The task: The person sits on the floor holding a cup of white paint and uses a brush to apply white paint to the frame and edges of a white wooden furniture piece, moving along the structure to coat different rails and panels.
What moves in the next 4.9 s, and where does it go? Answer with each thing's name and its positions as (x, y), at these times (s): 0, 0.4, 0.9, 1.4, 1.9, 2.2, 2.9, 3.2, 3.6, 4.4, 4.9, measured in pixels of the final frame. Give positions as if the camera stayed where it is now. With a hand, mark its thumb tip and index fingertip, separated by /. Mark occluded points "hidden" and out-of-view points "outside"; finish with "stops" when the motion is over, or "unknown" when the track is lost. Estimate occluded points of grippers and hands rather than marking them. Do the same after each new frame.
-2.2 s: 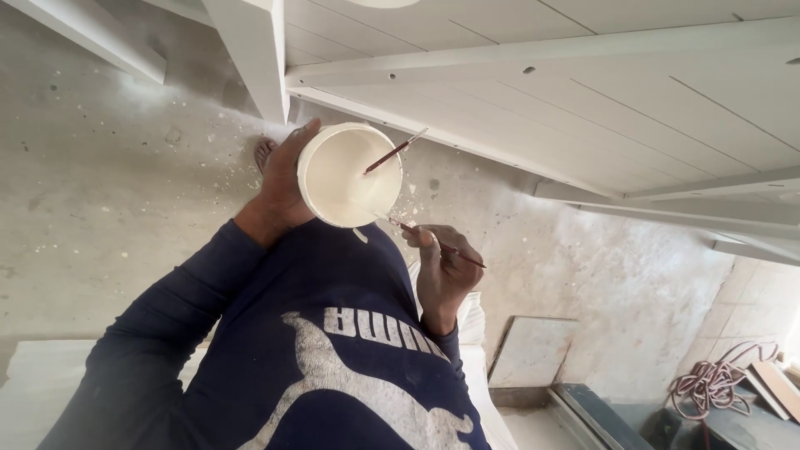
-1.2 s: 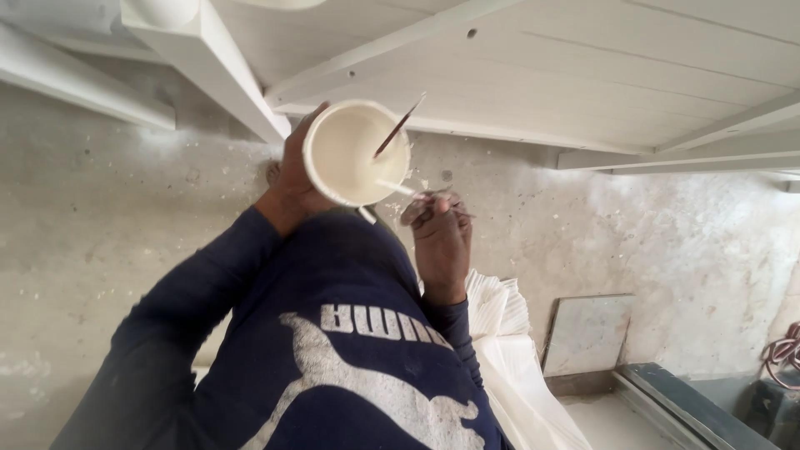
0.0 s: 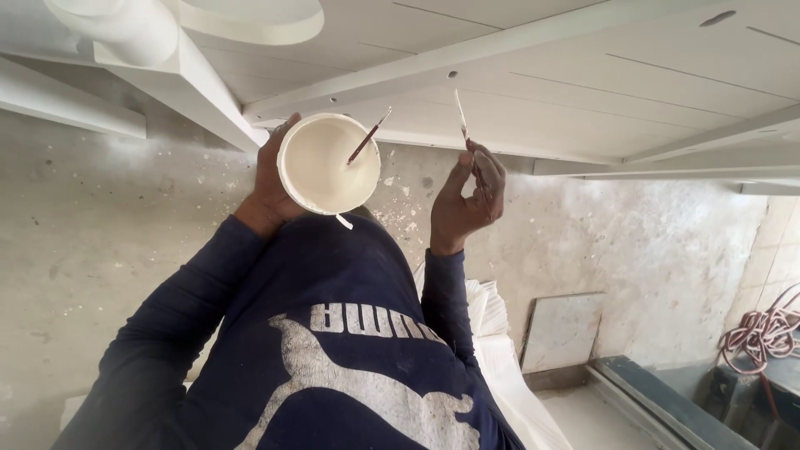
white paint cup: (329, 164) (310, 157) (303, 150) (304, 151) (304, 150) (302, 149) (304, 150) (303, 150) (300, 150) (310, 158) (322, 169)
long thin red-handled paintbrush: (469, 145) (463, 124) (461, 121) (460, 120) (457, 120) (454, 123) (455, 121) (448, 119) (448, 117) (471, 124) (476, 127)
red paintbrush with paint-crusted end: (369, 138) (352, 131) (345, 124) (346, 124) (345, 122) (344, 121) (346, 124) (344, 123) (341, 123) (349, 129) (357, 139)
left hand: (293, 117)/(335, 122) (275, 105)/(323, 111) (268, 99)/(319, 105) (269, 100)/(316, 108) (270, 99)/(317, 106) (268, 99)/(314, 106) (270, 100)/(315, 107) (268, 102)/(312, 109) (264, 102)/(307, 108) (276, 109)/(324, 114) (287, 124)/(335, 124)
right hand: (466, 157)/(476, 153) (461, 132)/(468, 127) (460, 122)/(465, 121) (457, 122)/(463, 118) (456, 121)/(462, 116) (453, 121)/(459, 116) (452, 123)/(458, 114) (445, 121)/(451, 107) (446, 120)/(451, 108) (470, 131)/(478, 119) (475, 125)/(480, 114)

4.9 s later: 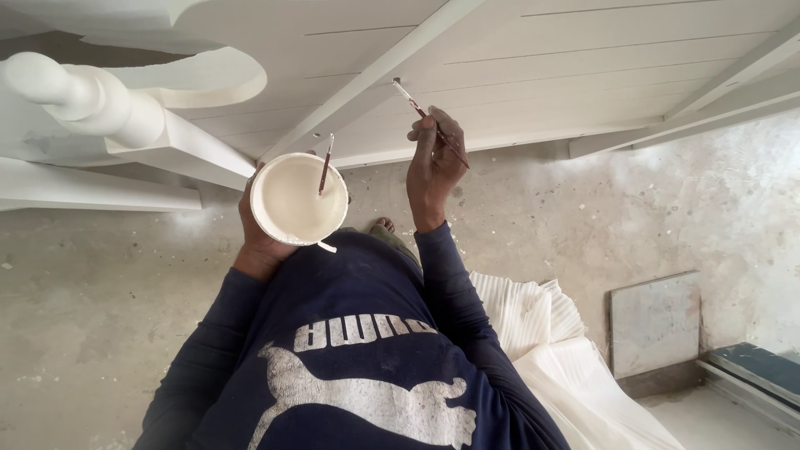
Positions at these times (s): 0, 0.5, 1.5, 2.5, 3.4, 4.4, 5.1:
white paint cup: (300, 199) (306, 204) (307, 208) (301, 213) (290, 212) (275, 205) (271, 202)
long thin red-handled paintbrush: (431, 124) (433, 125) (435, 128) (421, 132) (404, 130) (419, 111) (409, 111)
red paintbrush with paint-crusted end: (326, 164) (330, 169) (333, 172) (327, 179) (316, 177) (301, 170) (298, 169)
left hand: (257, 166)/(304, 156) (263, 173)/(309, 160) (265, 177)/(317, 166) (258, 185)/(301, 173) (246, 183)/(289, 174) (232, 175)/(271, 169) (229, 174)/(267, 169)
right hand: (430, 122)/(432, 110) (434, 124)/(433, 113) (436, 128)/(434, 118) (419, 136)/(422, 128) (400, 139)/(404, 129) (413, 82)/(423, 116) (401, 84)/(410, 117)

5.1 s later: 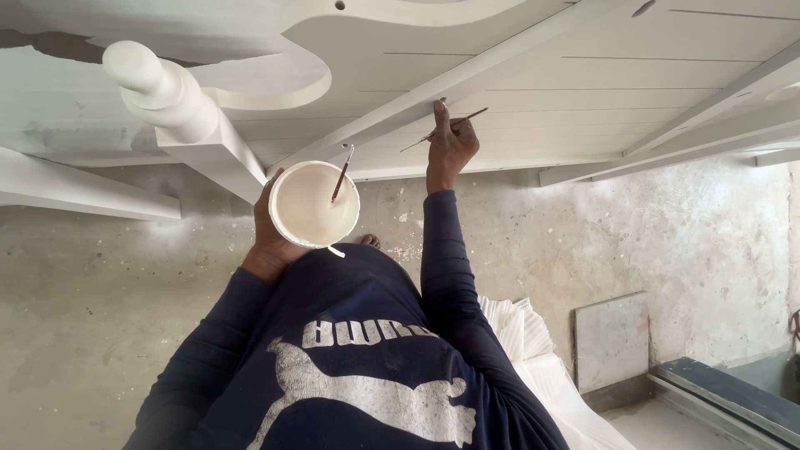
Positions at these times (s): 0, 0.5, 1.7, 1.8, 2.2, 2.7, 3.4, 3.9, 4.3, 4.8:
white paint cup: (314, 204) (310, 203) (296, 205) (299, 203) (315, 190) (330, 182) (366, 163) (338, 149) (292, 112) (230, 85)
long thin red-handled paintbrush: (444, 129) (449, 172) (326, 221) (327, 218) (358, 205) (402, 188) (443, 122) (425, 94) (391, 43) outside
red paintbrush with paint-crusted end: (342, 174) (338, 173) (326, 177) (330, 173) (343, 156) (356, 146) (381, 109) (358, 81) (324, 41) (261, 19)
left hand: (278, 175)/(313, 172) (272, 173)/(307, 169) (249, 168)/(296, 163) (252, 167)/(297, 161) (266, 156)/(311, 149) (280, 150)/(324, 139) (304, 151)/(334, 142) (267, 133)/(299, 113) (212, 86)/(247, 76) (246, 99)/(187, 23)
right hand: (439, 105)/(443, 134) (459, 154)/(443, 175) (312, 222)/(324, 206) (311, 221)/(323, 203) (350, 204)/(359, 201) (398, 193)/(397, 186) (457, 98)/(441, 124) (444, 68)/(422, 82) (406, 34)/(392, 30) outside

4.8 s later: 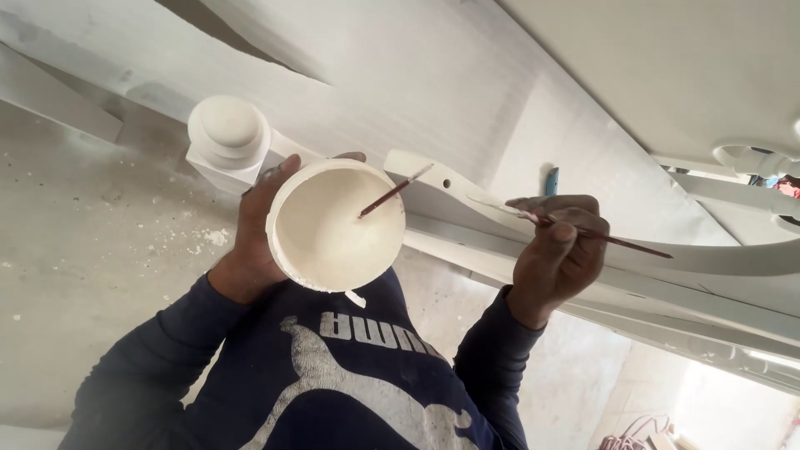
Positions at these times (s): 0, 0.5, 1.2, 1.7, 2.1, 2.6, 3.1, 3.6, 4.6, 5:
white paint cup: (336, 225) (334, 219) (330, 214) (331, 210) (333, 210) (335, 215) (332, 209) (331, 222) (330, 227) (327, 229)
long thin red-handled paintbrush: (566, 228) (552, 213) (524, 222) (522, 221) (516, 222) (496, 184) (522, 183) (529, 193) (522, 180) (524, 189)
red paintbrush with paint-crusted end: (395, 190) (390, 185) (386, 178) (386, 174) (388, 175) (392, 182) (389, 177) (386, 191) (380, 193) (377, 195)
left hand: (340, 239)/(329, 157) (281, 167)/(333, 160) (279, 157)/(340, 154) (348, 247)/(298, 146) (342, 241)/(301, 147) (281, 158)/(345, 158) (341, 239)/(292, 150) (295, 171)/(336, 163) (285, 163)/(349, 161) (282, 164)/(346, 159)
right hand: (571, 229)/(560, 214) (536, 204)/(533, 198) (505, 208)/(507, 201) (496, 205)/(500, 197) (494, 201)/(496, 195) (468, 167)/(475, 172) (495, 165)/(495, 166) (506, 181)/(504, 178) (494, 173)/(491, 166) (499, 177)/(496, 172)

